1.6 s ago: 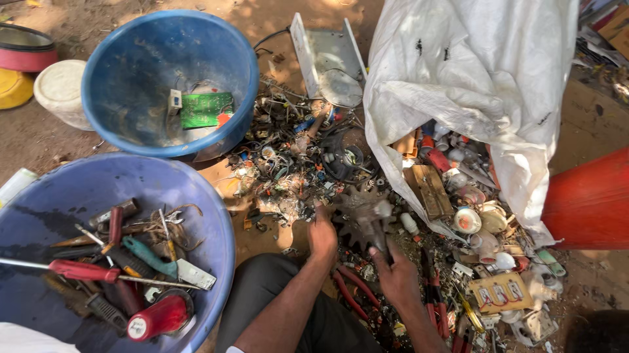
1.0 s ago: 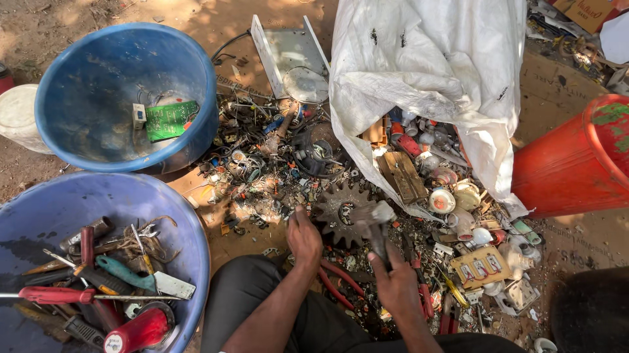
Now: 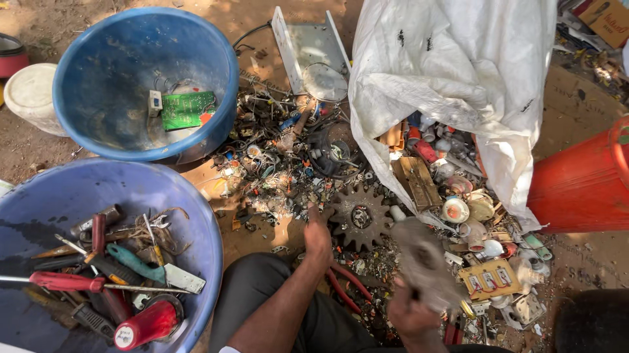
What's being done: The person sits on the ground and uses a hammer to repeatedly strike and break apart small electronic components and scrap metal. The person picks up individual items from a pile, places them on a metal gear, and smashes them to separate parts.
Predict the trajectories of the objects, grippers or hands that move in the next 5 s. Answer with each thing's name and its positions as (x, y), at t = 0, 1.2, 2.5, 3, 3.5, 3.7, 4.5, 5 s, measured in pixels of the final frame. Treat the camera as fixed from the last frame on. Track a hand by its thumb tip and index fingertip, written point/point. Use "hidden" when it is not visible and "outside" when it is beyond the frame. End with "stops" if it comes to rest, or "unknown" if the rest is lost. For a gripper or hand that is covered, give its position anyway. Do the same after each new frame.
metal hammer: (423, 275) (392, 253) (378, 247) (373, 246) (370, 241) (379, 241) stops
left hand: (311, 205)/(330, 209) (342, 225)/(342, 211) (344, 230)/(348, 225) (344, 233)/(345, 226) stops
right hand: (392, 267)/(395, 253) (387, 255)/(386, 248) (375, 266)/(390, 245) (372, 264)/(386, 245) (371, 263)/(385, 243) (376, 261)/(391, 242) (378, 262)/(394, 243) (372, 263)/(388, 239)

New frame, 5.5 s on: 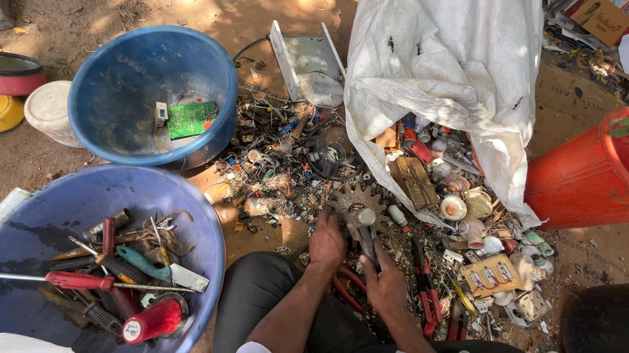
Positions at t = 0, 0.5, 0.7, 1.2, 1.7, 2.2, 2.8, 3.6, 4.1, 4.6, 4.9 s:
metal hammer: (367, 240) (376, 251) (383, 253) stops
small metal component: hidden (336, 231) (364, 241) (373, 257) hidden hidden hidden hidden (413, 234) hidden hidden
left hand: (334, 221)/(337, 220) (339, 219)/(340, 219) (363, 240)/(364, 241) (372, 256)/(374, 249) (320, 202)/(320, 200) (328, 201)/(329, 204) (327, 201)/(328, 204) (330, 198)/(334, 202) (330, 200)/(332, 201) (330, 205)/(331, 204) (345, 227)/(347, 222)
right hand: (363, 258)/(374, 243) (368, 256)/(373, 256) (396, 251)/(387, 244) (381, 256)/(372, 252) (398, 210)/(391, 213) (350, 182)/(356, 182) (351, 180)/(361, 179) (379, 175)/(378, 177) (449, 221)/(420, 213) outside outside

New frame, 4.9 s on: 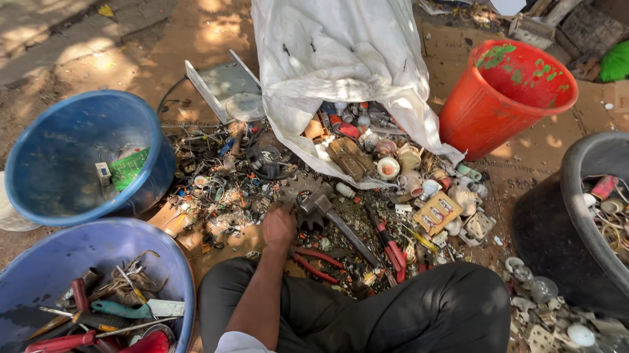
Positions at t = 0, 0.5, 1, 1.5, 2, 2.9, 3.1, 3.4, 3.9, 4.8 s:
metal hammer: (338, 223) (338, 223) (338, 223) (338, 223) (331, 220) (323, 214) (328, 206) (328, 212) (324, 218) (315, 211)
white cylindrical component: (344, 189) (344, 189) (344, 189) (326, 212) (296, 208) (293, 207) (287, 209) (295, 213) (290, 215) (276, 217)
left hand: (290, 210)/(292, 205) (248, 199)/(231, 193) (274, 188)/(274, 188) (321, 211)/(318, 191) (289, 217)/(284, 202) (289, 210)/(284, 196) (287, 211)/(289, 196) (285, 218)/(279, 196) (286, 215)/(276, 195) (270, 199)/(271, 196)
right hand: (559, 324)/(571, 325) (422, 225)/(426, 208) (348, 196)/(350, 186) (333, 203)/(333, 191) (325, 217)/(324, 229) (319, 223)/(326, 220) (321, 218)/(326, 215) (323, 223)/(328, 216) (321, 225)/(325, 218) (315, 219)/(319, 213)

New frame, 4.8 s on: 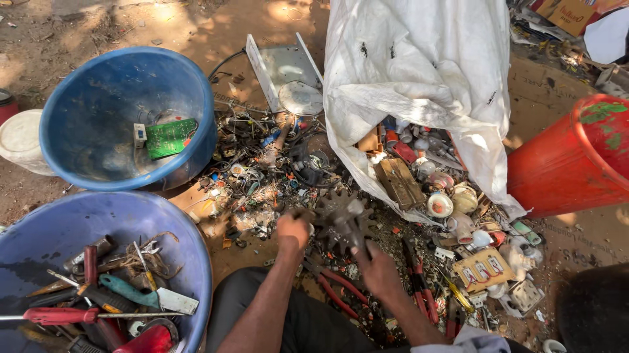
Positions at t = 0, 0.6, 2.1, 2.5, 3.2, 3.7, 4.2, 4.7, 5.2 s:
metal hammer: (357, 237) (375, 263) (368, 256) (368, 256) (368, 256) (369, 257) (369, 255) (368, 249) (368, 248)
white cylindrical component: (309, 228) hidden (325, 226) (323, 218) (284, 210) (333, 219) (333, 227) stops
small pale green scrap piece: hidden hidden hidden (384, 260) (346, 256) hidden hidden hidden hidden
left hand: (313, 213)/(314, 209) (330, 230)/(327, 223) (330, 230)/(327, 217) (327, 222)/(321, 210) (289, 211)/(281, 206) (323, 227)/(326, 212) (324, 238)/(326, 218) stops
right hand: (358, 250)/(361, 242) (362, 270)/(369, 266) (382, 276)/(375, 265) (391, 264)/(391, 259) (370, 262)/(365, 257) (362, 267)/(370, 262) (363, 251)/(362, 262) (358, 257)/(367, 253) (359, 254)/(367, 249)

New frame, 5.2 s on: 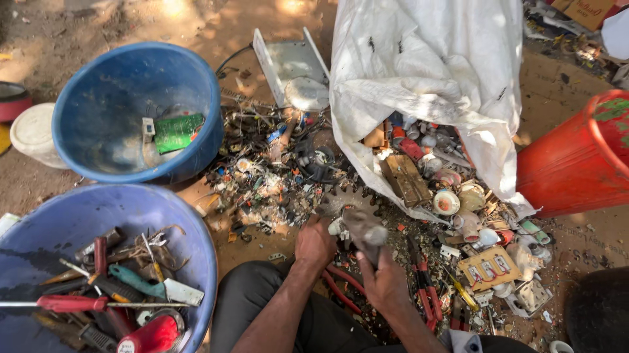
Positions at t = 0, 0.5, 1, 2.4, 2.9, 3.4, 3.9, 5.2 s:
metal hammer: (371, 248) (388, 254) (384, 273) (382, 283) (389, 273) (369, 251) (379, 251) (383, 275)
white cylindrical component: (335, 227) (322, 221) (309, 210) hidden hidden hidden hidden hidden
left hand: (327, 235)/(329, 220) (318, 231)/(321, 212) (316, 223)/(313, 205) (337, 238)/(339, 234) stops
right hand: (361, 255)/(369, 249) (382, 249)/(381, 255) (379, 258)/(377, 261) (387, 278)/(396, 272) (383, 271)/(384, 267) (366, 273)/(381, 250) (372, 273)/(390, 249) (375, 281)/(377, 274)

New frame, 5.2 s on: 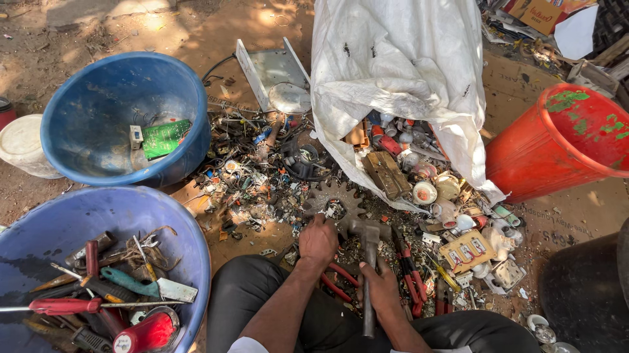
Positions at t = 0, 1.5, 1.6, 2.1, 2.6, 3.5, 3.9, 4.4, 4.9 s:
metal hammer: (370, 260) (358, 274) (358, 274) (358, 274) (358, 274) (358, 276) (365, 268) (365, 243) (350, 237)
left hand: (329, 229)/(329, 228) (336, 260)/(341, 267) (334, 262)/(340, 266) (341, 258)/(341, 257) (340, 250)/(346, 256) (333, 236)/(331, 232) (330, 232)/(329, 225) stops
right hand: (362, 265)/(363, 260) (345, 269)/(346, 261) (345, 268)/(346, 261) (346, 258)/(340, 259) (348, 253)/(344, 260) (353, 259)/(357, 257) (363, 260)/(361, 265) (359, 259)/(374, 239) (352, 253)/(359, 234)

